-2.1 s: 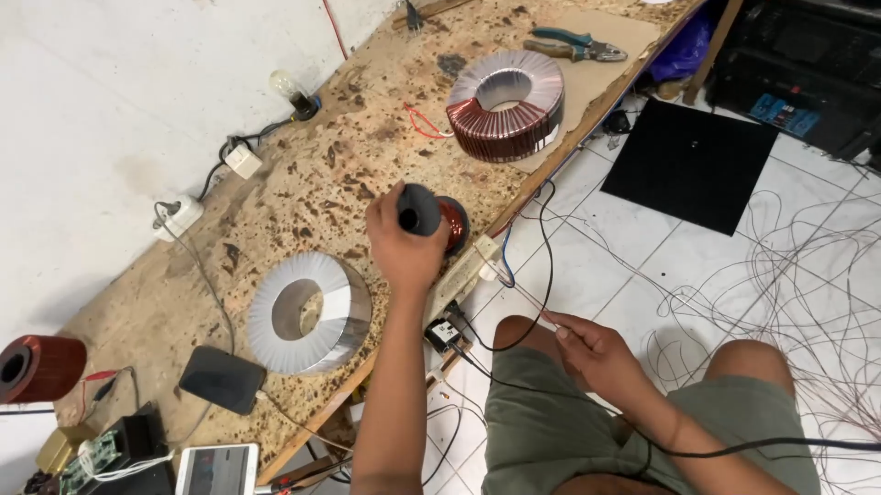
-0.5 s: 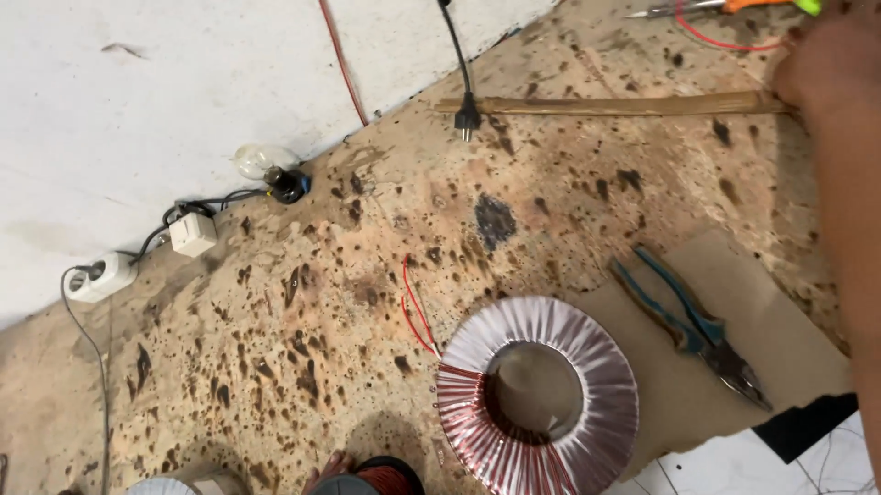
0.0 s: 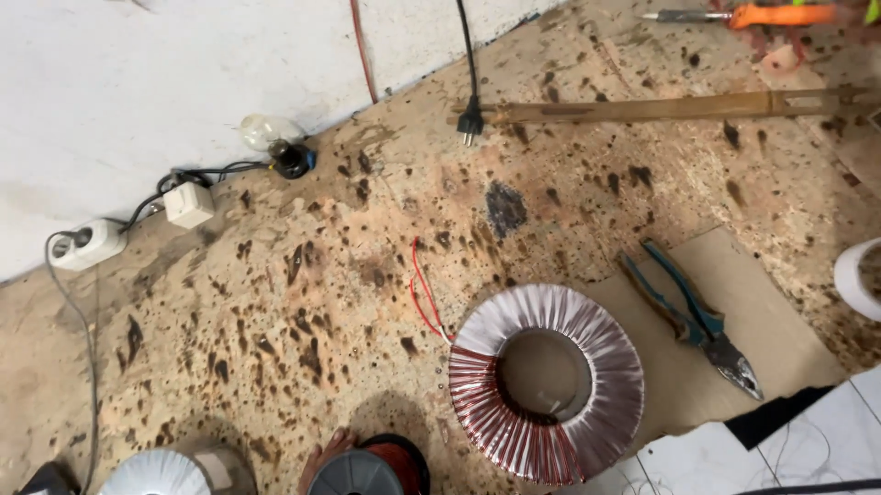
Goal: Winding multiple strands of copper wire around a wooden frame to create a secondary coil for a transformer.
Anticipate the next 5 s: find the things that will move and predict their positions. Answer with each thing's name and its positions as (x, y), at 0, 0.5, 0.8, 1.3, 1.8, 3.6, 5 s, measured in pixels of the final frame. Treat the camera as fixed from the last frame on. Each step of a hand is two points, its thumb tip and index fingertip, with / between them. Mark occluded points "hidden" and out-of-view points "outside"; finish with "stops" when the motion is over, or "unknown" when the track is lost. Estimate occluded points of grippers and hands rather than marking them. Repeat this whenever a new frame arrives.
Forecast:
black spool of copper wire: (369, 470) outside outside outside outside outside outside
neon green wire cutters: (768, 180) (682, 431) outside outside outside outside outside
left hand: (319, 487)/(321, 436) outside/(339, 471) outside outside outside outside outside

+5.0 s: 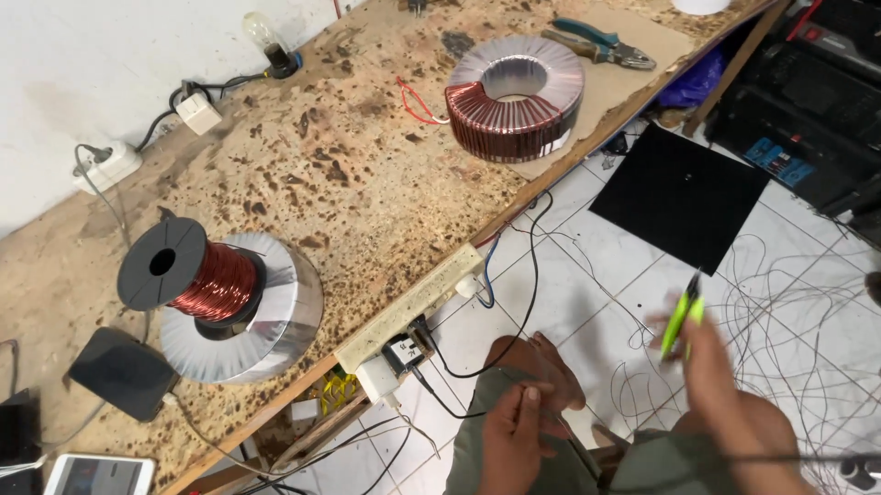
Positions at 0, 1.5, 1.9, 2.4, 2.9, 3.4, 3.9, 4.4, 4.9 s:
neon green wire cutters: (684, 315) (664, 49) stops
loose copper wire strands: (540, 389) (546, 249) (561, 270) (546, 303) (553, 309) (564, 316) (557, 316) (559, 324) (582, 332)
left hand: (532, 389)/(553, 390) (531, 240)/(532, 230) (533, 263)/(535, 241) (541, 265)/(536, 254) (537, 260)/(525, 251) (537, 266)/(516, 254) (541, 259)/(532, 251) (519, 242)/(527, 246) (552, 251)/(563, 247)
right hand: (690, 311)/(664, 299) (560, 249)/(553, 246) (575, 282)/(568, 291) (553, 323)/(550, 310) (564, 329)/(557, 325) (581, 347)/(577, 330) (575, 349)/(572, 333) (582, 352)/(577, 336) (604, 398)/(600, 380)

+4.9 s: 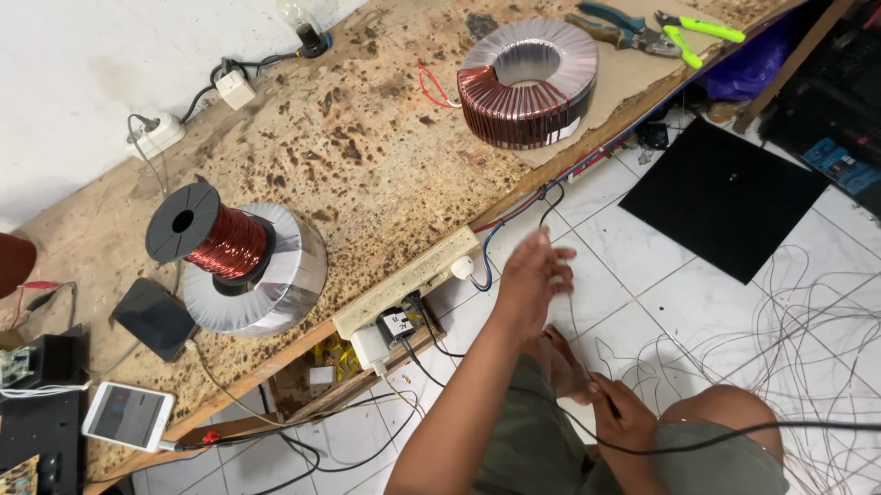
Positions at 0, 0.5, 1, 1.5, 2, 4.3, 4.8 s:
loose copper wire strands: (574, 323) (520, 439) outside outside outside hidden hidden
left hand: (546, 240)/(560, 237) (466, 312)/(481, 306) (409, 408)/(439, 388) outside outside (618, 155)/(629, 190) (651, 182)/(664, 203)
right hand: (593, 392)/(591, 374) (561, 445)/(549, 427) outside outside outside unknown

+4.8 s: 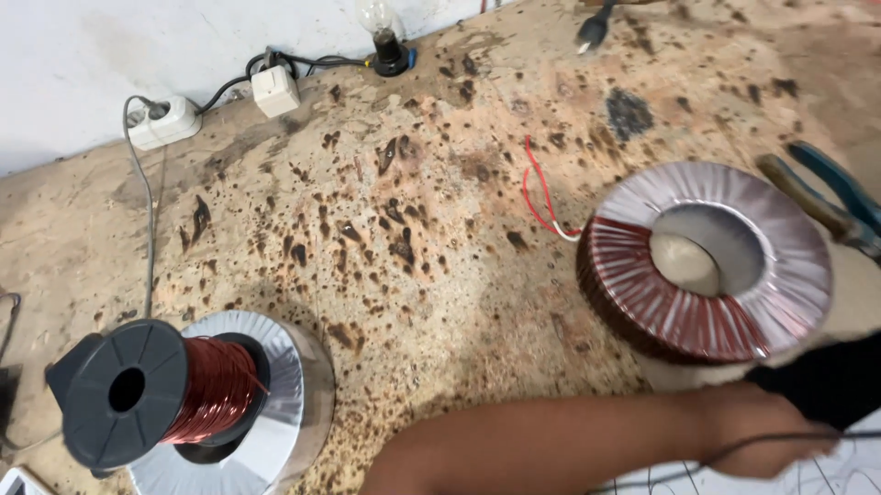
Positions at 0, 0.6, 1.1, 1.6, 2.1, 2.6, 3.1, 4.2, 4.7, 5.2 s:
left hand: (832, 450)/(823, 459) outside outside outside unknown

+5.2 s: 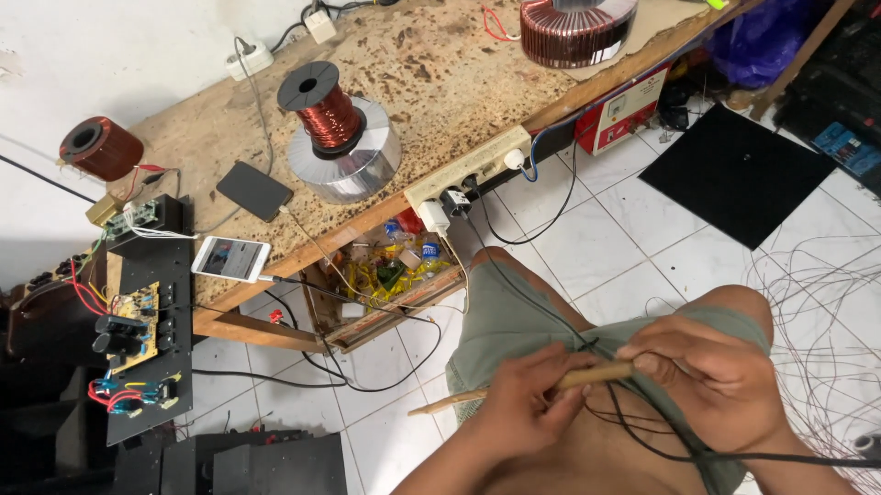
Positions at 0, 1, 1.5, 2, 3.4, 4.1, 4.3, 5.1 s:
forked wooden winding shuttle: (537, 384) (527, 377) (524, 388) (529, 398) (542, 390) (450, 297) (453, 264) (344, 314)
loose copper wire strands: (613, 389) (600, 393) (592, 415) (597, 418) (609, 380) (642, 342) (665, 340) (537, 334)
left hand: (583, 387)/(601, 360) (567, 380)/(591, 359) (555, 400)/(593, 384) (574, 402)/(595, 387) (575, 387)/(586, 358) (471, 296)/(435, 261) (419, 231)/(398, 199) (266, 283)/(299, 286)
right hand: (638, 363)/(627, 352) (637, 374)/(623, 361) (636, 406)/(604, 357) (660, 368)/(615, 379) (607, 355)/(599, 352) (534, 357)/(559, 287) (563, 316)/(565, 285) outside

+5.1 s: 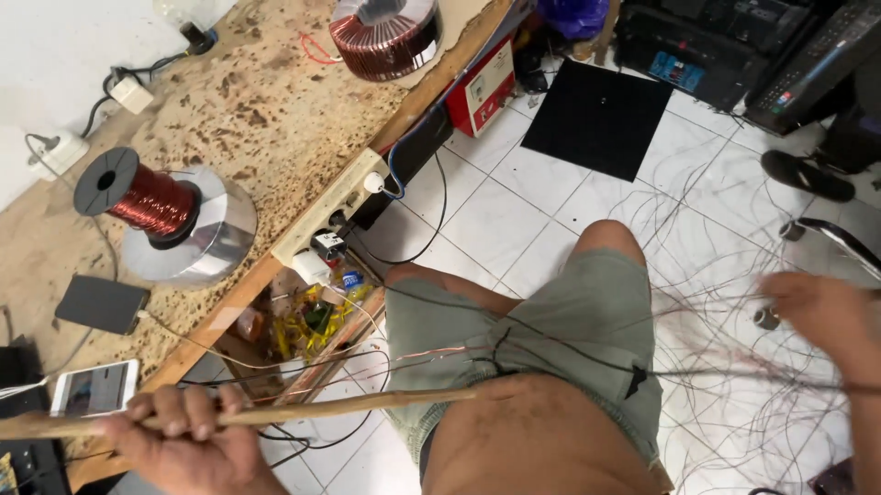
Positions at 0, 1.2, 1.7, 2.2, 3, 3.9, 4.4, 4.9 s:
forked wooden winding shuttle: (220, 418) (176, 334) (237, 292) (177, 301) (463, 382) (477, 421) (485, 424) (474, 424)
loose copper wire strands: (440, 352) (359, 326) (435, 346) (421, 379) (548, 256) (518, 326) (533, 329) (514, 327)
left hand: (103, 427)/(149, 414) (24, 331)/(88, 298) (180, 261)/(217, 246) (149, 274)/(168, 264) (449, 417)/(443, 438) (467, 436)/(487, 467) (487, 431)/(483, 455) (471, 428)/(472, 472)
right hand: (781, 297)/(764, 283) (430, 317)/(399, 304) (431, 312)/(405, 317) (473, 378)/(430, 376) (580, 137)/(625, 191) (571, 191)/(540, 201) (575, 203)/(568, 214) (549, 208)/(538, 224)

